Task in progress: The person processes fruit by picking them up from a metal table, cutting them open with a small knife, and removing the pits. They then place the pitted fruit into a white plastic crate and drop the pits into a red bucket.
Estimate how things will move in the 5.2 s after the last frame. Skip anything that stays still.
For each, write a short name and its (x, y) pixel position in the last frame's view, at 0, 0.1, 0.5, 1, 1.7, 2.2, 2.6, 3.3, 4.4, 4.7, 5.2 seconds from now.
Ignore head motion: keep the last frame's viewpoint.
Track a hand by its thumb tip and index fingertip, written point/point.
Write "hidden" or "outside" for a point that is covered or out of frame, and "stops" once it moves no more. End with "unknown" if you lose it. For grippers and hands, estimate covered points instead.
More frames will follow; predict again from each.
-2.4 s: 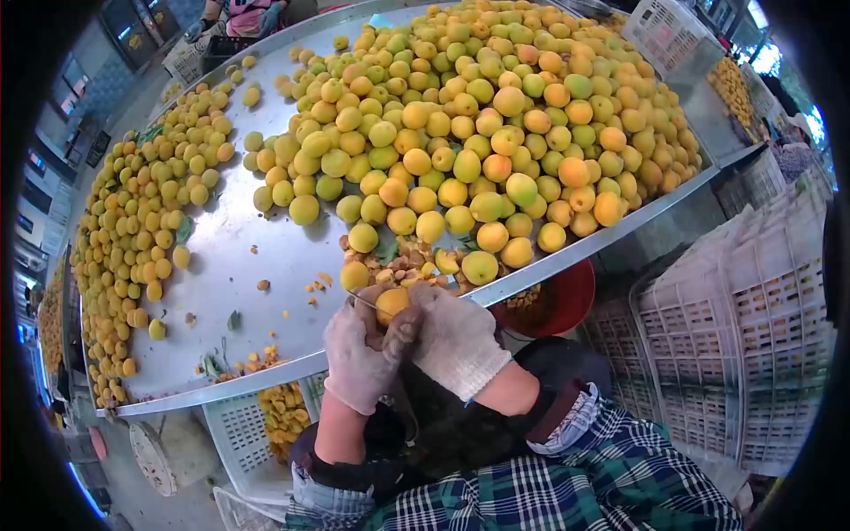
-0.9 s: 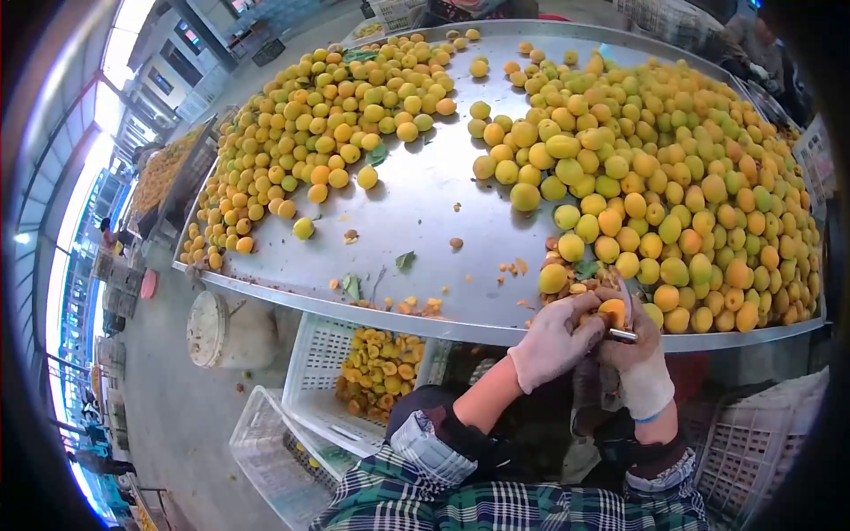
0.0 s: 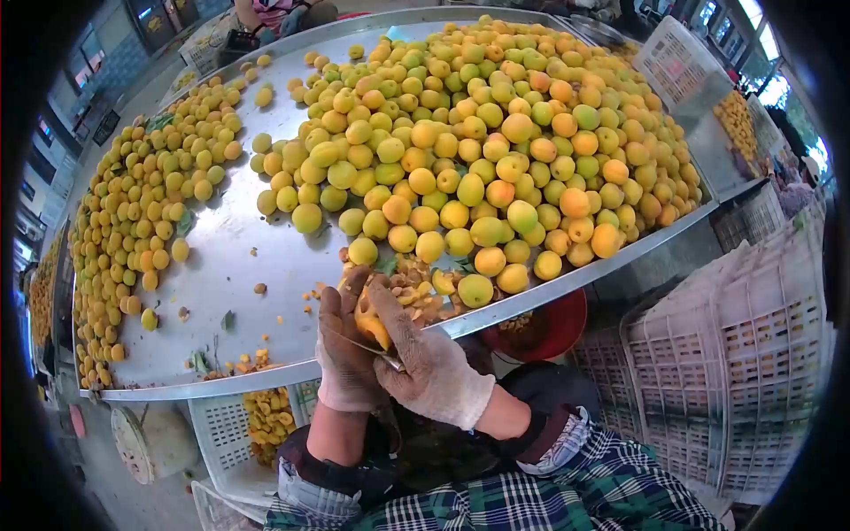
red-handled curved knife: (388, 360) (393, 361) (421, 337) (450, 332) (433, 314) (462, 304) (560, 274) (550, 281) (413, 339) (405, 343) (423, 312)
yellow-orange apricot: (371, 327) (364, 333) (389, 323) (389, 343) (394, 337) (385, 342) (433, 366) (449, 375) (393, 369) (385, 360) (374, 344)
left hand: (325, 291)/(373, 269) (321, 291)/(367, 271) (384, 329)/(371, 277) (349, 310)/(385, 288) (373, 299)/(394, 296) (352, 293)/(396, 301) (416, 310)/(443, 343) (444, 330)/(453, 345) (359, 288)/(405, 298) (362, 288)/(406, 309) (396, 328)/(374, 285)
right hand: (381, 358)/(381, 285) (379, 363)/(377, 290) (403, 333)/(402, 304) (411, 338)/(406, 327) (403, 321)/(414, 301) (443, 298)/(435, 286) (550, 246)/(517, 259) (494, 290)/(499, 277) (404, 345)/(391, 316) (406, 353)/(395, 333) (416, 320)/(417, 285)

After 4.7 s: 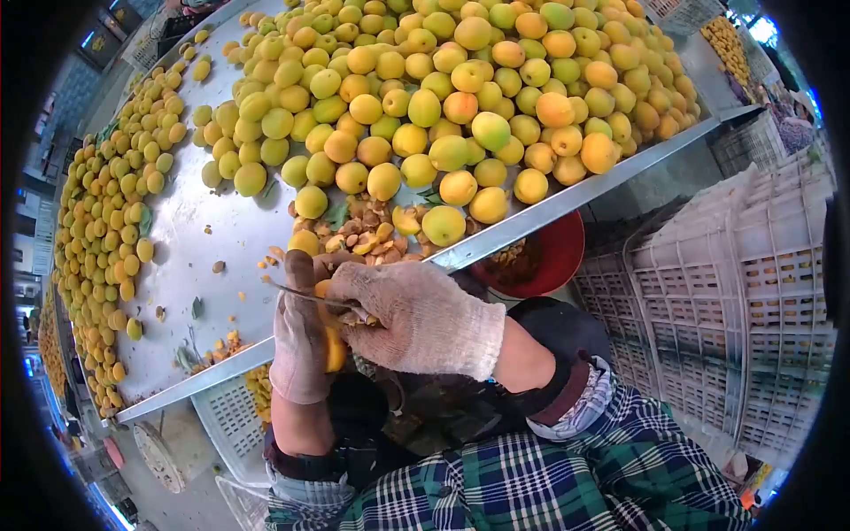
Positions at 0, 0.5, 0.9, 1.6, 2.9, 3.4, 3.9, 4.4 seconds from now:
red-handled curved knife: (351, 308) (365, 266) (346, 330) (378, 296) (605, 187) (625, 163) (608, 151) (615, 154)
yellow-orange apricot: (332, 332) (316, 314) (328, 319) (328, 327) hidden hidden hidden hidden
yellow apricot: (489, 204) (489, 204) (489, 204) (489, 204) (489, 204) (489, 204) (489, 204) (444, 153)
left hand: (283, 252)/(353, 263) (342, 290)/(305, 243) (295, 253)/(348, 263) (287, 260)/(339, 260) (251, 342)/(244, 324) (467, 216)/(467, 178) (474, 205)/(501, 181) (441, 173)/(461, 100)
right hand: (354, 320)/(337, 298) (358, 278)/(350, 234) (365, 321)/(348, 304) (350, 300)/(347, 283) (629, 149)/(605, 161) (643, 136)/(623, 123) (613, 128)/(590, 119) (621, 130)/(594, 121)

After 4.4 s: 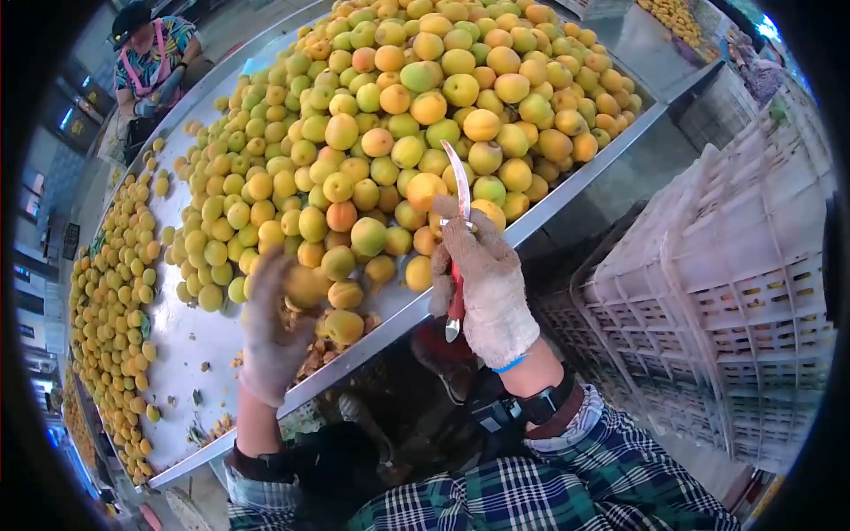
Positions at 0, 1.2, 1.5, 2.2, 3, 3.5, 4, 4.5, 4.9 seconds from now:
red-handled curved knife: (460, 246) (257, 394) (269, 401) (273, 400) (271, 412) (273, 416) hidden hidden hidden
yellow apricot: (305, 288) (265, 394) (266, 402) (270, 407) (246, 406) (244, 407) (236, 382) (248, 426) (268, 479)
left hand: (306, 305)/(293, 252) (230, 388)/(255, 364) (260, 398)/(250, 382) (231, 391)/(262, 383) (196, 385)/(237, 384) (194, 397)/(236, 390) (217, 397)/(225, 372) (231, 484)/(238, 424) (244, 506)/(284, 470)
right hand: (453, 223)/(437, 212) (272, 406)/(251, 357) (282, 413)/(262, 358) (277, 412)/(264, 370) (282, 429)/(269, 377) (278, 425)/(271, 381) (266, 431)/(258, 365) (285, 473)/(256, 433) (308, 494)/(294, 450)

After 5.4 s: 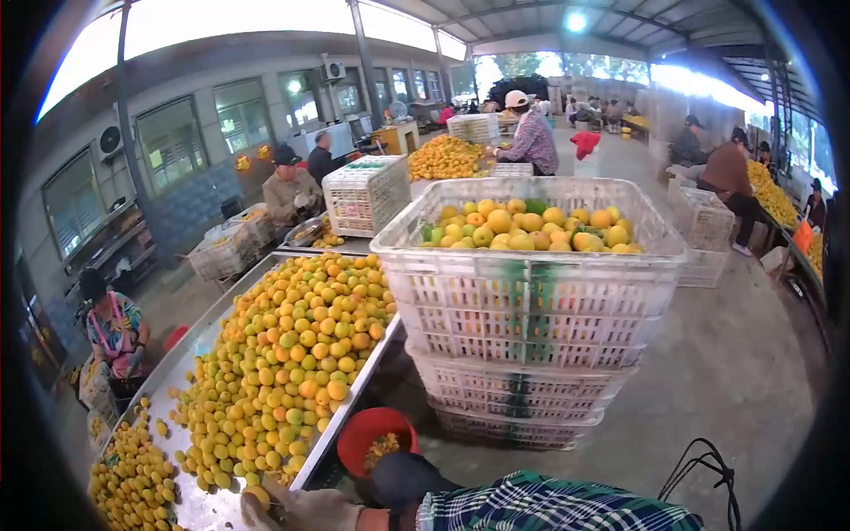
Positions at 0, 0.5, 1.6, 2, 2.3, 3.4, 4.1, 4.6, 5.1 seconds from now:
red-handled curved knife: hidden hidden (292, 503) (293, 510) (284, 495) (287, 460) (289, 460) (291, 461) (276, 464)
yellow apricot: (256, 498) (280, 494) (292, 508) (286, 509) (277, 503) (304, 525) outside (332, 529) (329, 528)
left hand: (240, 492)/(262, 492) (293, 493)/(284, 488) (282, 504)/(296, 496) (269, 509)/(283, 498) (246, 511)/(264, 489) (262, 509)/(314, 514) (323, 518)/(313, 503) (309, 507)/(331, 508) (303, 506)/(322, 500)
right hand: (286, 498)/(261, 487) (298, 509)/(285, 482) (305, 517)/(276, 491) (299, 520)/(271, 501) (287, 513)/(264, 492) (267, 453)/(252, 452) (269, 516)/(250, 499) (279, 430)/(273, 455) (256, 468)/(261, 470)

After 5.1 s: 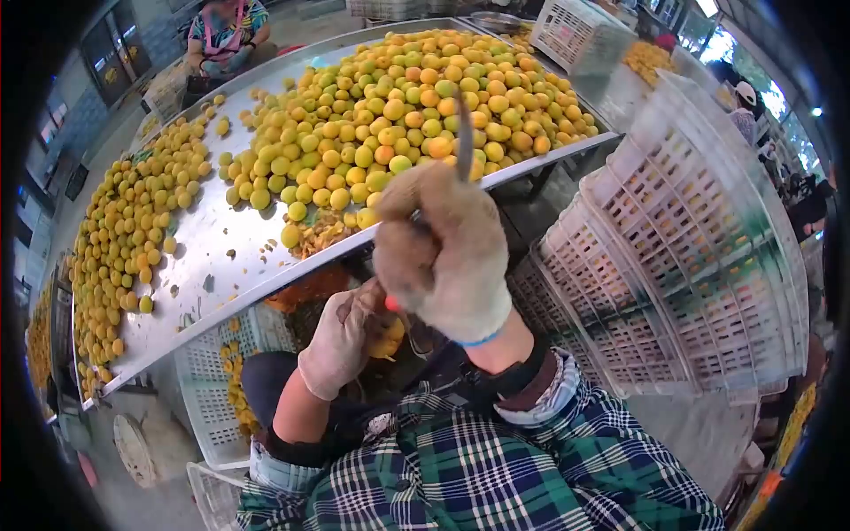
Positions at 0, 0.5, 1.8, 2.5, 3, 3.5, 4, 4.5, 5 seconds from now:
red-handled curved knife: (445, 212) (439, 228) (447, 224) (475, 209) (475, 202) (347, 282) (378, 292) (461, 234) (462, 222)
yellow apricot: (385, 339) (378, 341) (382, 338) (379, 294) (382, 307) (392, 291) (380, 320) (412, 301) (402, 296)
left hand: (376, 290)/(400, 292) (370, 304)/(384, 320) (368, 292)/(396, 314) (354, 259)/(393, 276) (359, 263)/(389, 272) (378, 261)/(389, 263) (389, 307)/(402, 301) (396, 269)/(418, 265) (405, 288)/(403, 256)
right hand: (401, 199)/(393, 209) (464, 170)/(436, 185) (476, 164)/(441, 186) (484, 168)/(461, 197) (444, 190)/(437, 165) (412, 178)/(383, 235) (405, 236)/(393, 274) (518, 153)/(485, 165) (503, 155)/(462, 169)

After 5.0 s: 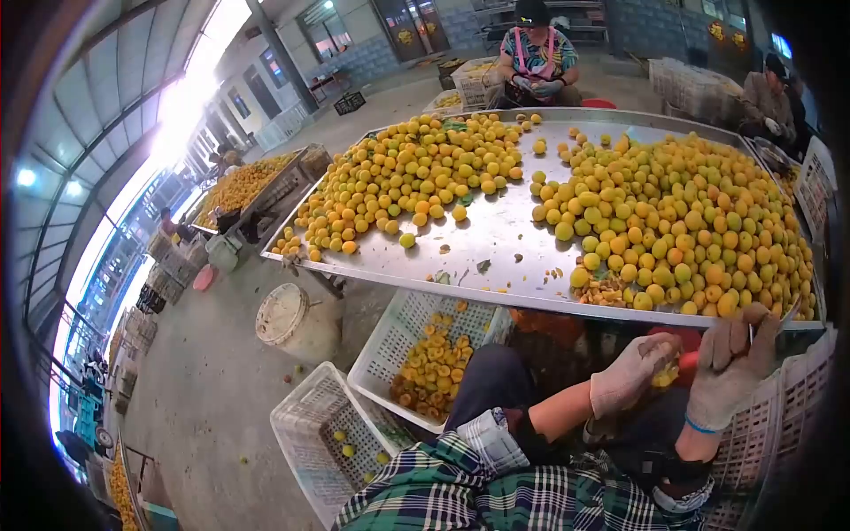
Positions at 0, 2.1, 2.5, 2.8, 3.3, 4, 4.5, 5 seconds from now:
red-handled curved knife: (737, 345) hidden (749, 351) (737, 363) (723, 371) (705, 350) (739, 354) (709, 275)
yellow apricot: (665, 374) (655, 355) (557, 301) (483, 290) (399, 336) hidden hidden hidden
left hand: (673, 370)/(680, 348) (656, 294)/(681, 312) (555, 258)/(577, 280) (475, 254)/(498, 267) (386, 316)/(400, 321) (401, 294)/(415, 296) (558, 241)/(566, 253) (607, 266)/(609, 267)
right hand: (772, 315)/(754, 313) (662, 335)/(665, 319) (738, 335)/(734, 346) (730, 344)/(728, 352) (741, 332)/(740, 338) (721, 320)/(716, 321) (740, 344)/(736, 333) (716, 255)/(711, 252)

